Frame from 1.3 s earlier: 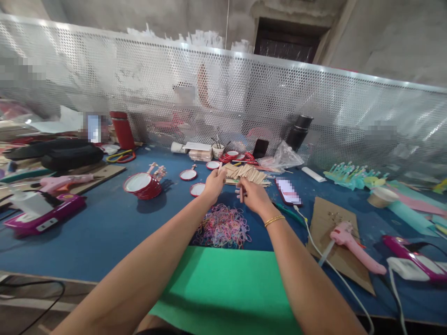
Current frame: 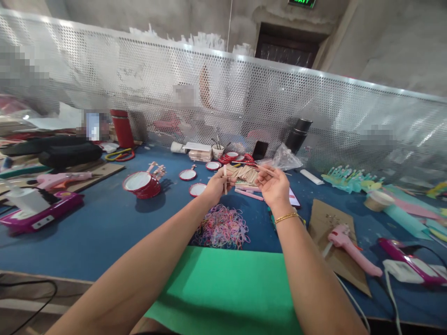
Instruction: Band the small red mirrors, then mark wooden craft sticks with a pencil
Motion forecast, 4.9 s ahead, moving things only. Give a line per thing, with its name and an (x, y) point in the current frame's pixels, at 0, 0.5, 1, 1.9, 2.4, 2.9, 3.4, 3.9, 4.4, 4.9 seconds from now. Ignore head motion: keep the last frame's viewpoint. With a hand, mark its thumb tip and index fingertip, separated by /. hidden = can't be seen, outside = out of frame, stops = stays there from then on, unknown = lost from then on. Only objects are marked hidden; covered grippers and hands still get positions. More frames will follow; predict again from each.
small stack of wooden craft sticks: (226, 180) (232, 182) (234, 184) (233, 186) stops
pencil: (263, 168) (265, 170) (263, 172) (248, 179) (246, 181) stops
left hand: (229, 178)/(230, 175) (239, 183)/(238, 184) (239, 186)/(238, 185) stops
right hand: (276, 167)/(265, 167) (274, 170)/(267, 167) (266, 171)/(265, 170) (241, 177)/(241, 179) (239, 179)/(238, 181) (239, 178)/(237, 181) (243, 177)/(242, 181) (240, 180)/(238, 183) stops

